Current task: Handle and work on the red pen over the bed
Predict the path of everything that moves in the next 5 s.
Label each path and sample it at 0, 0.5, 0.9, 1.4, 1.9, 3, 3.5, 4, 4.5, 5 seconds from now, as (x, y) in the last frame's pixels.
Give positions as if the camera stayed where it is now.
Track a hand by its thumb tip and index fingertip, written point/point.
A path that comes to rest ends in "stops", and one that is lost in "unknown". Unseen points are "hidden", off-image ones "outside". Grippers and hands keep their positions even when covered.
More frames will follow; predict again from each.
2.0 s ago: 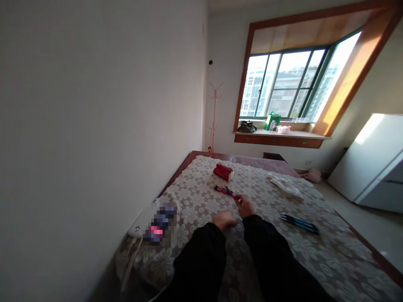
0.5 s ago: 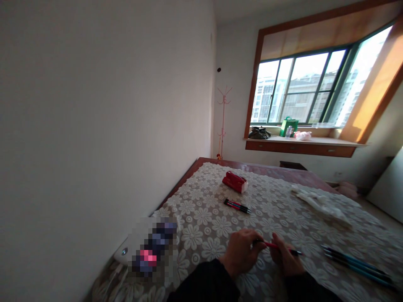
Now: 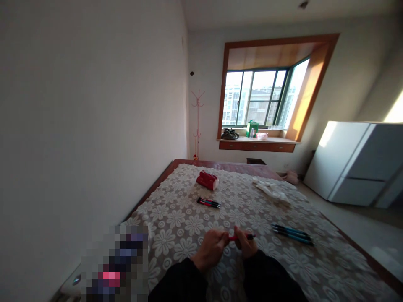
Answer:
red pen: (238, 237) (238, 235) (235, 232) (233, 228) (231, 228) (238, 230) hidden hidden hidden hidden
left hand: (229, 232)/(226, 250) (226, 230)/(229, 239) (227, 228)/(229, 237) (224, 223)/(225, 236) (227, 230)/(229, 237) (215, 224)/(213, 230) (214, 223)/(214, 226) (217, 224)/(217, 232) (218, 224)/(217, 230) (213, 220)/(212, 222)
right hand: (234, 224)/(240, 244) (236, 222)/(241, 241) (234, 222)/(240, 239) (232, 222)/(234, 231) (234, 225)/(235, 225) (244, 233)/(241, 230) (227, 236)/(222, 223) (231, 233)/(223, 229) (230, 235)/(222, 230) (234, 232)/(228, 231)

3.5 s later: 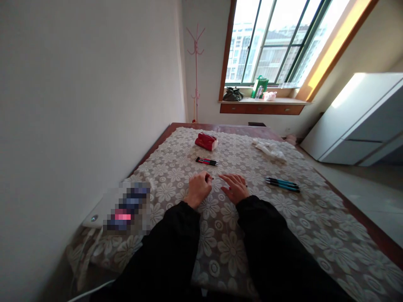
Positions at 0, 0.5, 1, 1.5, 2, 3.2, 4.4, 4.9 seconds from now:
red pen: hidden hidden hidden hidden (225, 185) (237, 184) hidden hidden
black pen grip section: (209, 178) (212, 182) (214, 182) (208, 177) (216, 187) stops
thin pen refill: hidden (219, 184) (220, 183) (223, 182) (221, 187) (229, 189) hidden hidden
left hand: (211, 178)/(210, 180) (213, 178)/(213, 185) (214, 178)/(213, 183) (210, 175)/(209, 177) (218, 189)/(219, 187) (216, 192)/(222, 189) (215, 190)/(218, 191) (215, 186)/(217, 186)
right hand: (222, 187)/(219, 177) (226, 184)/(219, 182) (225, 186)/(218, 183) (229, 184)/(223, 183) (226, 186)/(221, 187) (238, 184)/(234, 184) (231, 187)/(229, 188) (233, 185)/(230, 186)

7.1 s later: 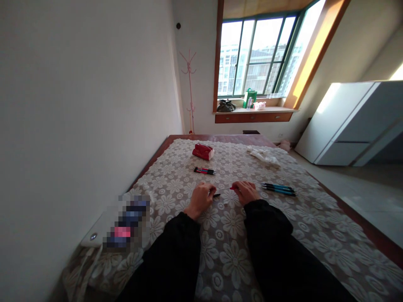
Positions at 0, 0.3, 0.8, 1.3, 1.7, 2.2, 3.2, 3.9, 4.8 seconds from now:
red pen: (235, 189) (235, 189) (233, 189) (224, 192) (222, 191) (223, 192) (224, 191) (231, 187) (224, 191)
black pen grip section: (217, 195) (217, 195) (217, 195) (217, 195) (217, 195) (217, 195) (217, 195) (212, 188) (216, 190)
right hand: (235, 189)/(232, 188) (235, 189)/(232, 189) (233, 189)/(230, 189) (224, 193)/(221, 194) (224, 192)/(221, 194) (224, 193)/(222, 194) (224, 193)/(222, 193) (231, 188)/(229, 188) (226, 193)/(222, 192)

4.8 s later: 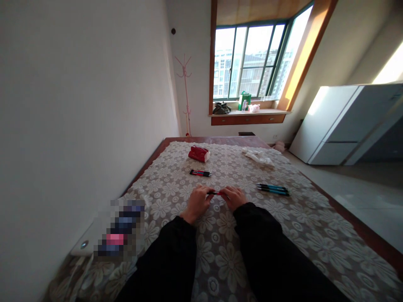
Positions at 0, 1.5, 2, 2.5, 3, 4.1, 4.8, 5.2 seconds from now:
red pen: (220, 193) (220, 194) (221, 191) (220, 193) (222, 191) (271, 193) stops
left hand: (212, 195)/(216, 192) (213, 193)/(215, 190) (210, 186)/(210, 191) (210, 186)/(211, 198) (211, 186)/(211, 196) (216, 206)/(220, 206) (210, 195)/(213, 193) (216, 198)/(218, 200)
right hand: (222, 194)/(219, 194) (222, 193)/(222, 196) (221, 192)/(221, 193) (221, 192)/(221, 194) (221, 192)/(221, 193) (277, 193)/(275, 192) (226, 199)/(224, 199) (235, 198)/(232, 195)

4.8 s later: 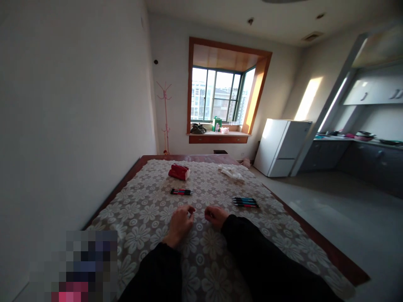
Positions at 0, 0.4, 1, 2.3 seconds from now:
red pen: (247, 206) (247, 206) (244, 206) (205, 212)
left hand: (193, 214)/(196, 211) (199, 217)/(201, 219) (195, 213)/(197, 212) (204, 214)/(203, 215)
right hand: (208, 217)/(206, 217) (216, 214)/(213, 212) (244, 209)/(240, 208) (206, 202)/(212, 219)

